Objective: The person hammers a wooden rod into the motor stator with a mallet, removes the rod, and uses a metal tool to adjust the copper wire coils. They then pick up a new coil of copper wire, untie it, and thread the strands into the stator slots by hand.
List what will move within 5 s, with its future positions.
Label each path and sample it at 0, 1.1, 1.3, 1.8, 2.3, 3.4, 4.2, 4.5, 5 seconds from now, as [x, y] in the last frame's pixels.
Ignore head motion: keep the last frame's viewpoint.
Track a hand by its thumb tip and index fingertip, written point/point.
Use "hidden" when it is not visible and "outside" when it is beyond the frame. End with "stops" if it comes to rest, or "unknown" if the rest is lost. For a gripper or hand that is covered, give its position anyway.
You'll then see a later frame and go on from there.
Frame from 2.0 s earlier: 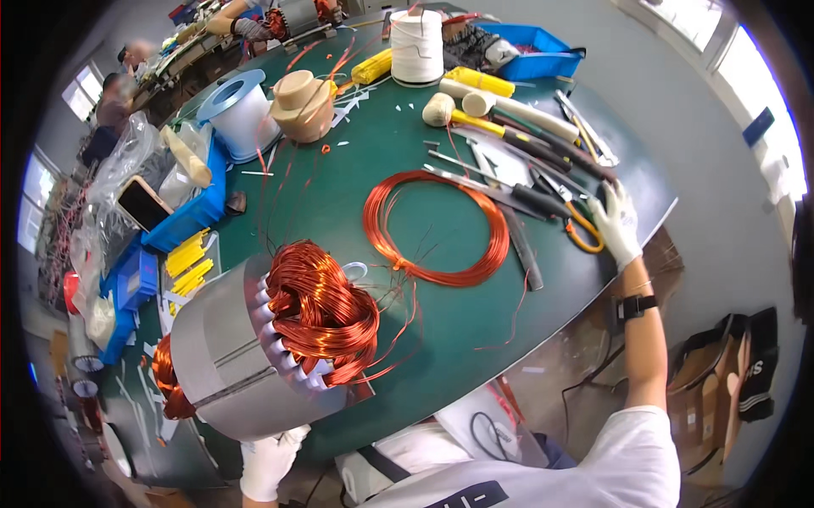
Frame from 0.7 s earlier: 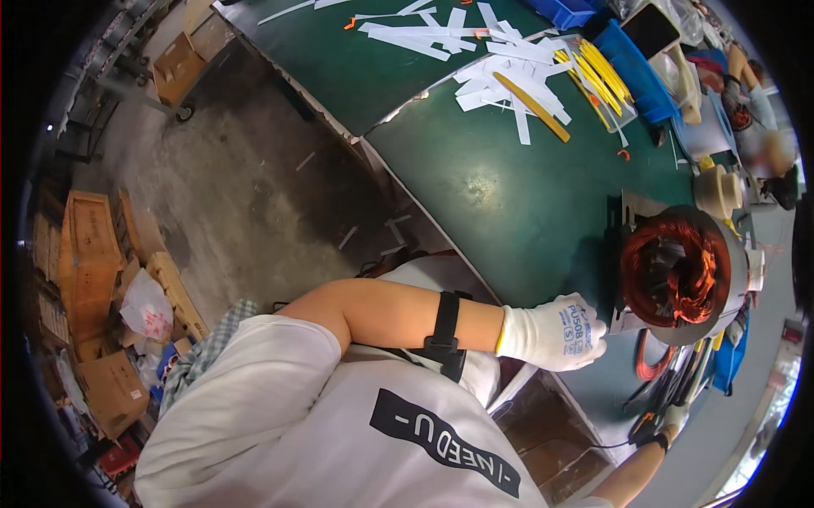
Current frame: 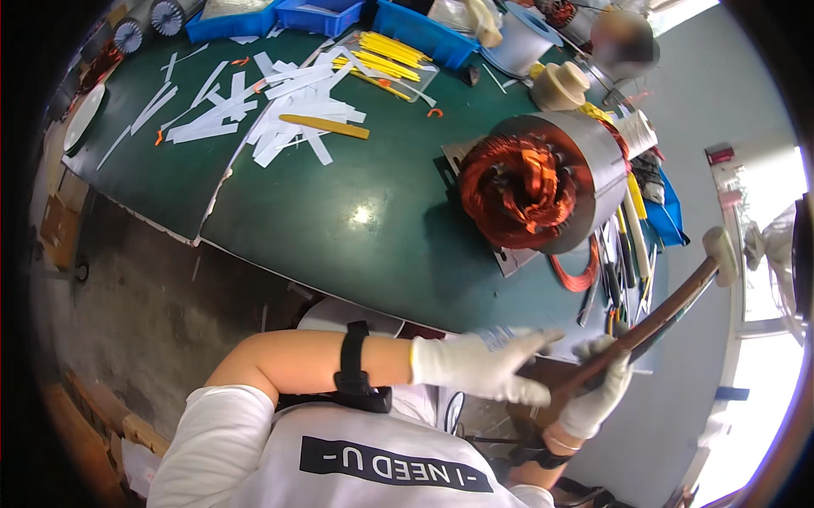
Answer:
brown wooden rod: [632, 340] [454, 311] [418, 320] [395, 295] [396, 285] [211, 247] [481, 96] [460, 5] [564, 233]
white-headed mallet with dark teal handle: [664, 324] [503, 342] [698, 388] [617, 358] [686, 416] [604, 292] [558, 258] [462, 244] [584, 298]
motor stator with copper windings: [544, 182] [544, 182] [544, 182] [544, 182] [544, 182] [544, 182] [554, 197] [484, 151] [478, 150]
left hand: [543, 396]/[558, 340] [410, 335]/[429, 378] [384, 329]/[421, 363] [347, 306]/[371, 350] [342, 298]/[357, 344] [143, 295]/[202, 261] [558, 237]/[614, 198] [519, 64]/[522, 42] [496, 225]/[545, 237]
right hand: [628, 355]/[617, 329] [550, 414]/[555, 399] [610, 428]/[622, 409] [540, 424]/[543, 412] [559, 440]/[565, 422] [526, 339]/[533, 327] [523, 275]/[513, 270] [402, 271]/[400, 267] [516, 349]/[521, 322]

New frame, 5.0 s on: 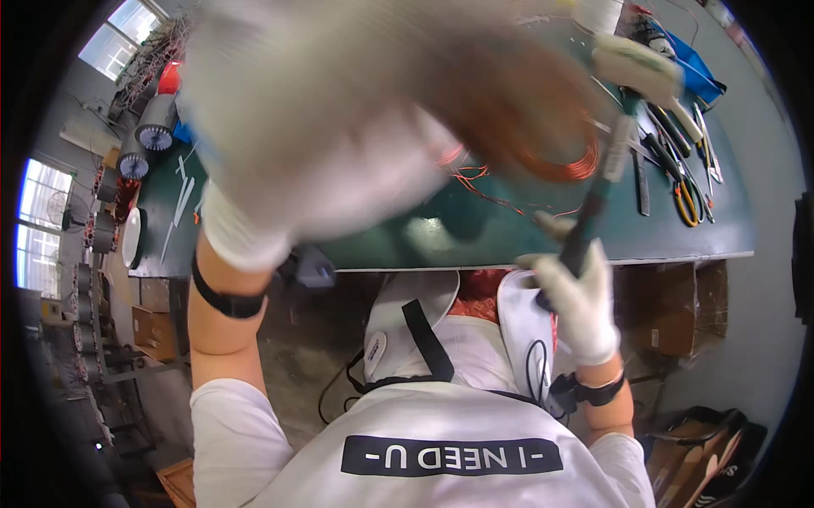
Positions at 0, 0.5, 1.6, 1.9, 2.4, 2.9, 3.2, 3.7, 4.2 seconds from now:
brown wooden rod: [509, 108] [484, 230] [486, 235] [522, 217] [532, 179] [629, 254] [680, 145] [685, 146] [689, 148]
white-headed mallet with dark teal handle: [608, 171] [776, 332] hidden [603, 201] [694, 106] [634, 192] [659, 106] [673, 94] [673, 94]
motor stator with copper windings: [388, 93] [385, 94] [385, 94] [385, 94] [385, 94] [385, 94] [385, 94] [356, 113] [394, 134]
left hand: [402, 136]/[437, 117] [526, 367]/[525, 351] [524, 381]/[533, 362] [587, 351]/[575, 337] [605, 287]/[590, 277] [629, 401]/[616, 392] [344, 178]/[288, 129] [286, 137]/[312, 116] [331, 159]/[331, 145]

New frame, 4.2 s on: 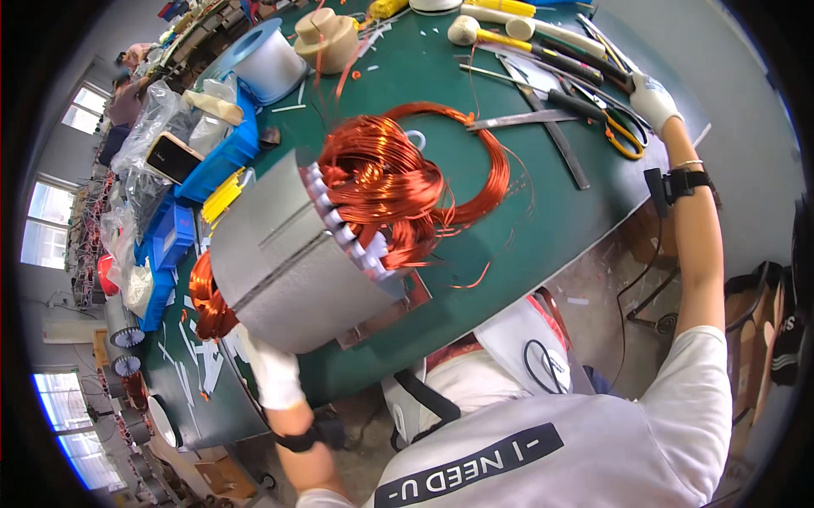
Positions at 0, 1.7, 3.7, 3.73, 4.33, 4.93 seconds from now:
motor stator with copper windings: [309, 248] [350, 181] [304, 254] [305, 251] [316, 258] [296, 260]
long thin metal tool: hidden [189, 312] [536, 133] [530, 126] [597, 87] [610, 80]
left hand: [270, 313]/[264, 295] [384, 238]/[344, 184] [283, 217]/[265, 172] [281, 216]/[265, 172] [283, 227]/[281, 195] [219, 323]/[202, 308]

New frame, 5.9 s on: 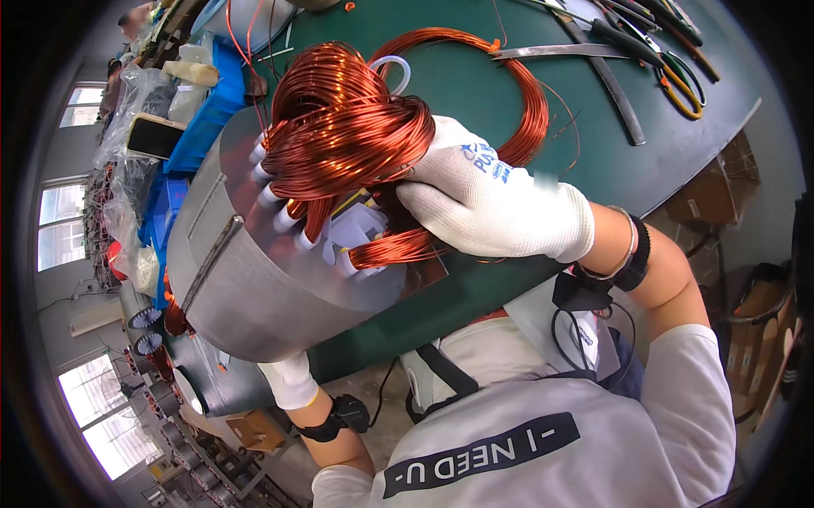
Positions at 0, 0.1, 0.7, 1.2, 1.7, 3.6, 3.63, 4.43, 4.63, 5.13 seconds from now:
motor stator with copper windings: [290, 229] [292, 228] [284, 228] [274, 232] [272, 229] [287, 213] [287, 215] [280, 223] stops
ring-shaped copper wire coil: [458, 99] [458, 99] [458, 99] [458, 99] [458, 99] [461, 84] [457, 76] [762, 229] hidden [540, 352]
left hand: [284, 310]/[258, 292] [280, 312]/[253, 294] [258, 359]/[245, 307] [287, 363]/[251, 325] [292, 357]/[242, 319] [277, 300]/[294, 272] [277, 300]/[294, 272] [234, 396]/[203, 371] outside/[481, 379] [494, 464]/[497, 407]
right hand: [411, 190]/[371, 169] [411, 193]/[370, 171] [414, 184]/[386, 167] [414, 185]/[383, 171] [417, 183]/[390, 170] [436, 23]/[434, 12] [430, 14]/[428, 4] unknown

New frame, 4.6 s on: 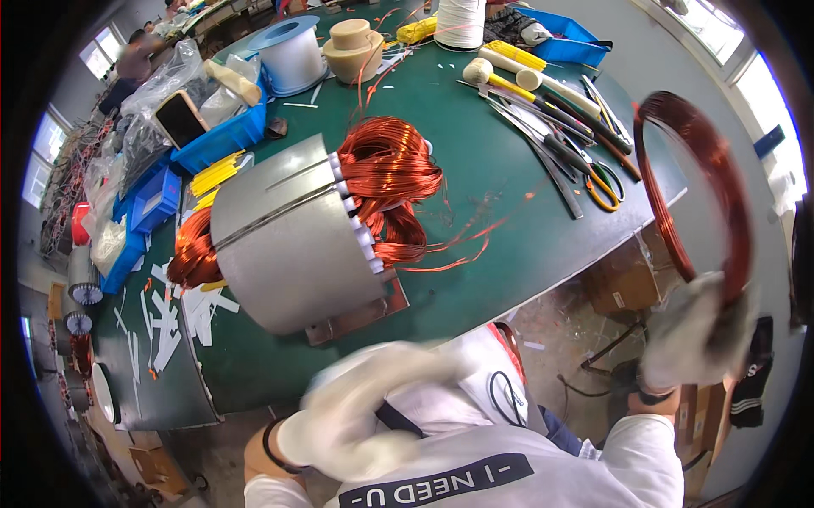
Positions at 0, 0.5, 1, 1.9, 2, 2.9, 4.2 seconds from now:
ring-shaped copper wire coil: [693, 197] [486, 359] [460, 393] [483, 246] [494, 243] [476, 296] [503, 275]
left hand: [423, 476]/[448, 360] [459, 454]/[452, 411] [414, 466]/[401, 422] [427, 315]/[436, 336] [436, 313]/[444, 331] [362, 312]/[382, 363] [392, 349]/[476, 396]
right hand: [712, 280]/[711, 271] [618, 294]/[609, 273] [425, 210]/[429, 187] outside [355, 74]/[350, 75] [500, 195]/[479, 204] [539, 195]/[531, 179]

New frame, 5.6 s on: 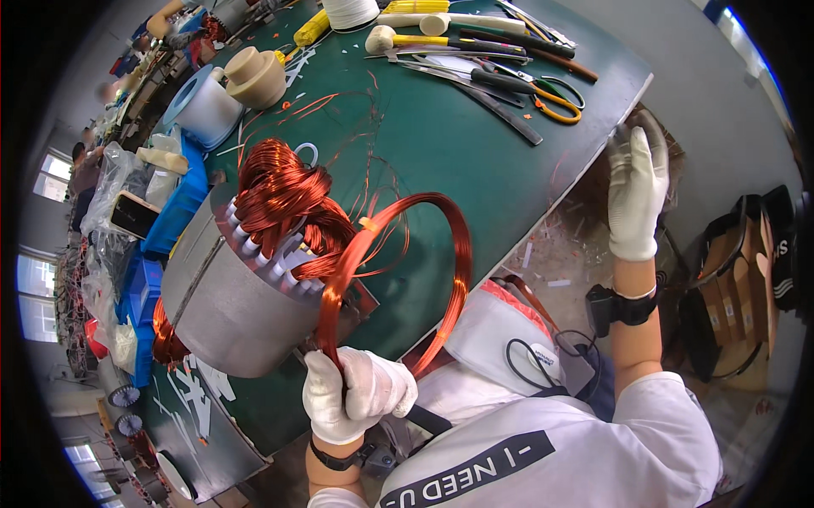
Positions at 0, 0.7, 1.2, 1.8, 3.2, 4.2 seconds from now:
ring-shaped copper wire coil: [394, 290] [408, 298] [429, 300] [413, 278] [383, 310] [390, 294]
left hand: [292, 348]/[342, 410] [288, 382]/[344, 377] [321, 415]/[391, 398] [350, 350]/[371, 346] [376, 354]/[383, 306] [294, 355]/[388, 361]
right hand: [640, 133]/[640, 113] [487, 187]/[447, 153] [489, 216]/[454, 159] [469, 197]/[469, 164] [411, 311]/[393, 309] [421, 289]/[415, 272]

